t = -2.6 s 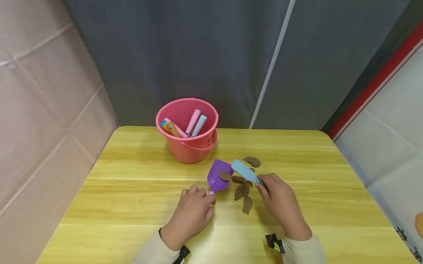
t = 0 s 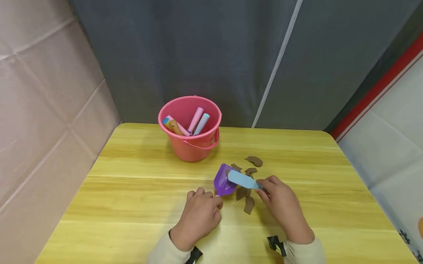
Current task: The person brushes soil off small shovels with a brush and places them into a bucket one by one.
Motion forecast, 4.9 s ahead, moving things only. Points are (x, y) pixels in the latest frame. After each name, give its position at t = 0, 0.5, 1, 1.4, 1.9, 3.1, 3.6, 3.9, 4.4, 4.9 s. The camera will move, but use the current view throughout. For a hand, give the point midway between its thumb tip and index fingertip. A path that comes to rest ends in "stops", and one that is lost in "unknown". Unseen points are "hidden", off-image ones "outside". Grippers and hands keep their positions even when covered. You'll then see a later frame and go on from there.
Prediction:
light blue brush: (246, 181) (250, 174) (250, 175) (256, 169) (258, 170) (259, 170) (256, 170) (243, 176) (257, 171) (246, 178)
square purple shovel with pink handle: (219, 194) (221, 195) (221, 198) (224, 202) (223, 203) (223, 199) (225, 195) (229, 200) (236, 205) (237, 207)
left hand: (217, 213) (219, 215) (219, 218) (220, 221) (219, 223) (220, 218) (226, 215) (229, 219) (232, 224) (233, 226)
right hand: (257, 188) (260, 184) (258, 185) (263, 181) (264, 183) (267, 182) (263, 182) (252, 186) (262, 183) (255, 187)

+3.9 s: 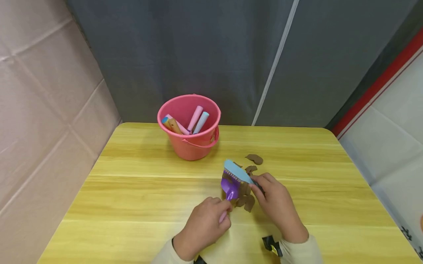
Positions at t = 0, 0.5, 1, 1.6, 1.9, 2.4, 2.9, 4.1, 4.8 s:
light blue brush: (242, 174) (256, 169) (245, 176) (243, 178) (255, 169) (261, 167) (256, 172) (241, 179) (253, 166)
square purple shovel with pink handle: (229, 198) (235, 203) (236, 205) (236, 206) (235, 204) (233, 203) (230, 198) (229, 187) (231, 182)
left hand: (228, 217) (231, 222) (232, 224) (231, 224) (230, 222) (229, 221) (227, 216) (226, 204) (227, 197)
right hand: (251, 184) (261, 181) (255, 185) (254, 186) (263, 180) (267, 180) (263, 184) (253, 184) (261, 178)

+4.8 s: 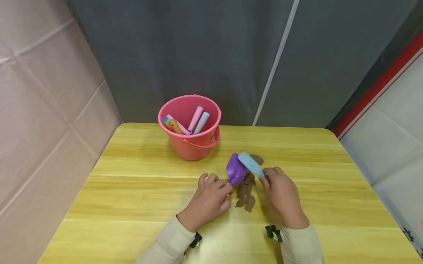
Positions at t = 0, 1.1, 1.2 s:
light blue brush: (253, 166) (280, 169) (283, 171)
square purple shovel with pink handle: (231, 182) (201, 127) (191, 118)
left hand: (227, 197) (200, 139) (193, 131)
right hand: (261, 178) (287, 181) (289, 182)

